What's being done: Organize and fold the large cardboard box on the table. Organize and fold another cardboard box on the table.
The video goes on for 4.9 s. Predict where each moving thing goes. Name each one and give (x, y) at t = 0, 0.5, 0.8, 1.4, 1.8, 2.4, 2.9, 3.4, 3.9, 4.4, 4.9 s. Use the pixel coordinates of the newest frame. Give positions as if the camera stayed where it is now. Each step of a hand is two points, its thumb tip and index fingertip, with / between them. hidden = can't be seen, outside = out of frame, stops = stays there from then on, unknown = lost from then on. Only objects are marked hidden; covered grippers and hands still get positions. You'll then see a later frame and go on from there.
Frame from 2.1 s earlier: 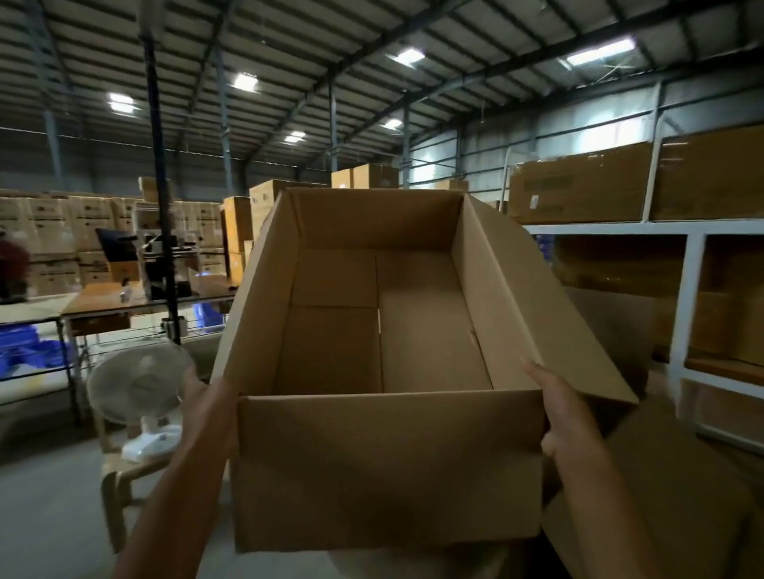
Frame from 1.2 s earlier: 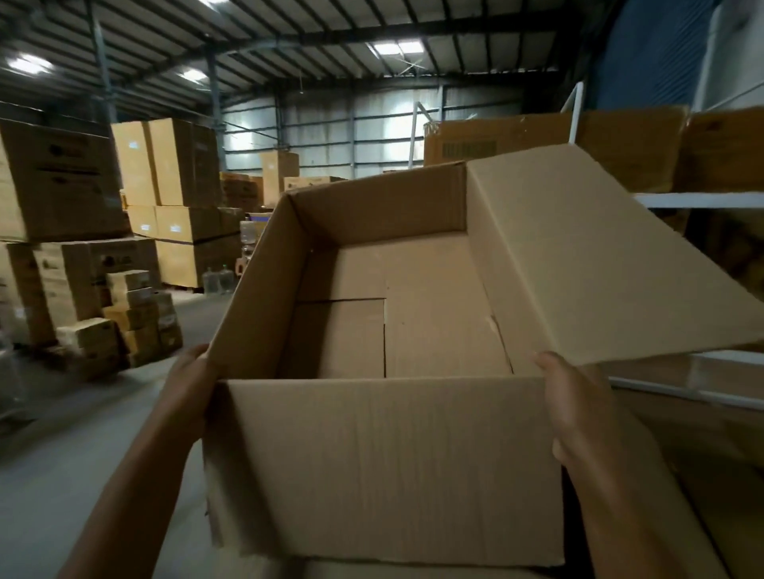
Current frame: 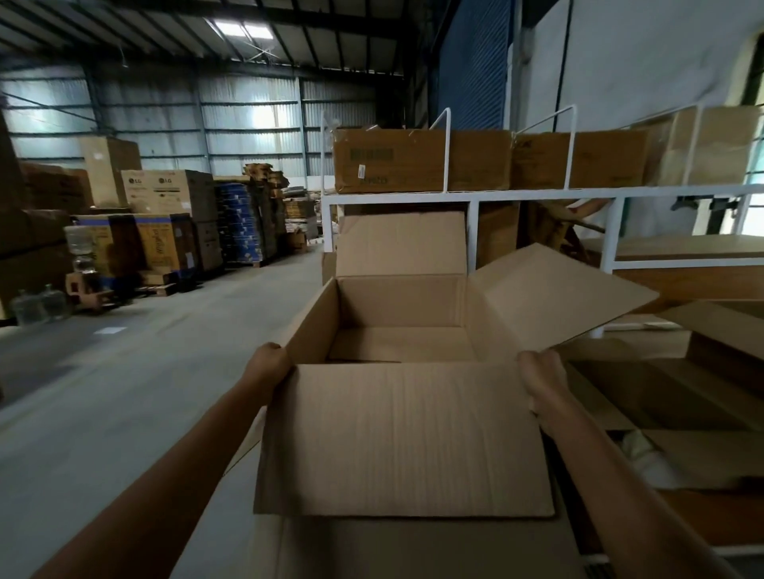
large wide cardboard box: (400, 352) (398, 385) (394, 395) (400, 375) (397, 376) (396, 383) (408, 349) stops
left hand: (288, 353)/(291, 363) (309, 385)/(304, 387) (325, 406)/(317, 405) (396, 444)/(370, 438) (404, 401)/(370, 430) (411, 392)/(384, 421) (462, 493)/(450, 434) outside outside outside outside
right hand: (525, 357)/(531, 355) (505, 389)/(502, 395) (500, 396)/(503, 395) (441, 412)/(453, 429) (415, 416)/(447, 430) (421, 402)/(459, 435) (493, 515)/(525, 443) outside outside outside outside

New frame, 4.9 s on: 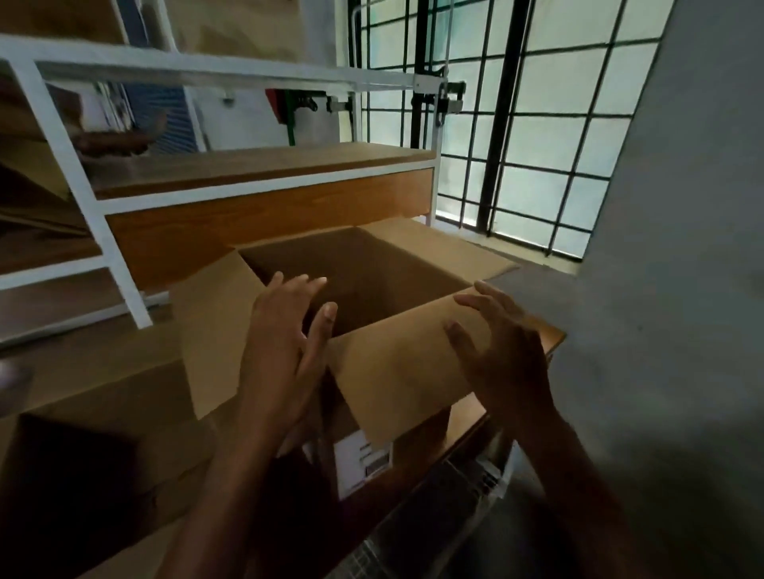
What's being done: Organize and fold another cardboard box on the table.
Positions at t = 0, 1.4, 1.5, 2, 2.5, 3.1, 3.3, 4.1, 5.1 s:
tall cardboard box with white label: (358, 340) (429, 387) (452, 401) (565, 499) outside hidden hidden hidden hidden
left hand: (327, 306)/(321, 278) outside outside outside unknown
right hand: (449, 319)/(451, 301) (615, 422)/(604, 440) (637, 420)/(624, 429) (734, 436)/(716, 436) outside outside unknown

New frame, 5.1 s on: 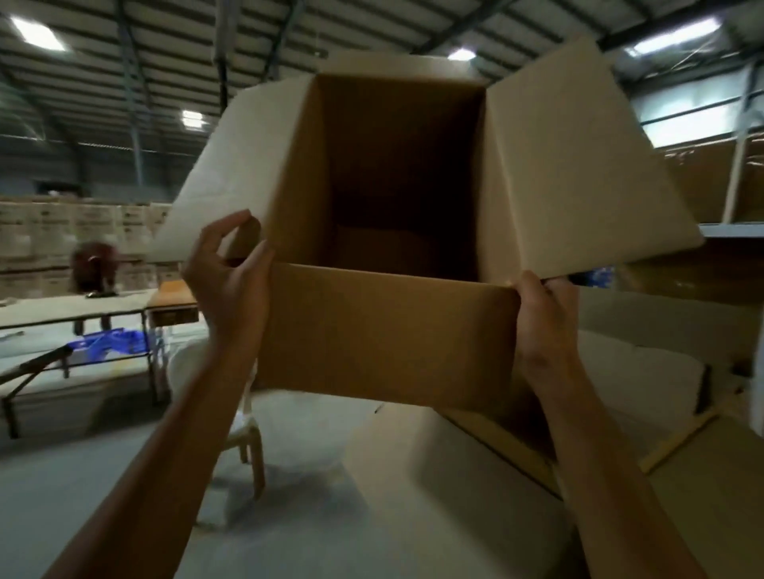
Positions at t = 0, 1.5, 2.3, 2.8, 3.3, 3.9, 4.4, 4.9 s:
tall cardboard box with white label: (400, 227) (598, 398) (595, 398) (652, 387) stops
left hand: (266, 235)/(246, 214) (477, 351)/(483, 360) (499, 372)/(511, 380) (529, 393)/(557, 379) outside outside outside outside
right hand: (514, 272)/(524, 297) (580, 406)/(579, 409) (499, 380)/(527, 378) (525, 407)/(553, 380) outside unknown

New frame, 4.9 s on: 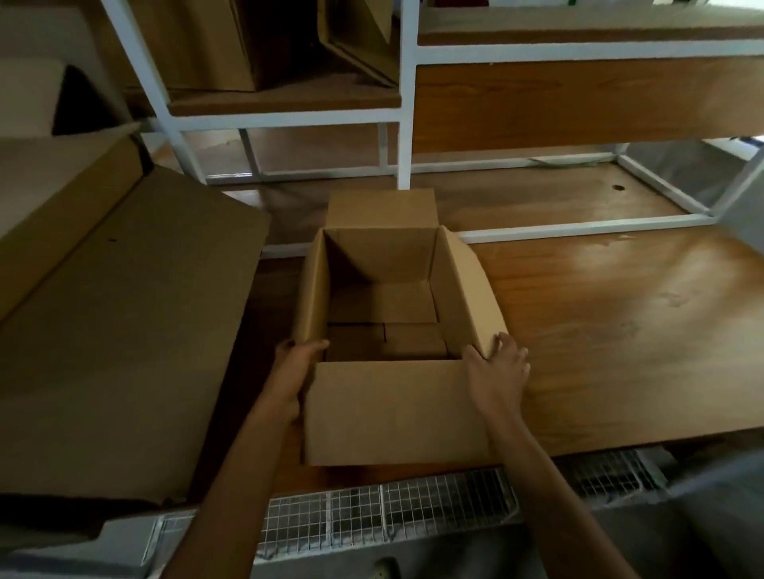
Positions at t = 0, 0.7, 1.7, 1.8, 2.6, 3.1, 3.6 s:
small cardboard box: (384, 316) (416, 288) outside outside outside outside outside
left hand: (330, 341)/(304, 341) (327, 391)/(253, 329) unknown
right hand: (465, 347)/(503, 333) (578, 343)/(638, 334) outside outside outside outside outside

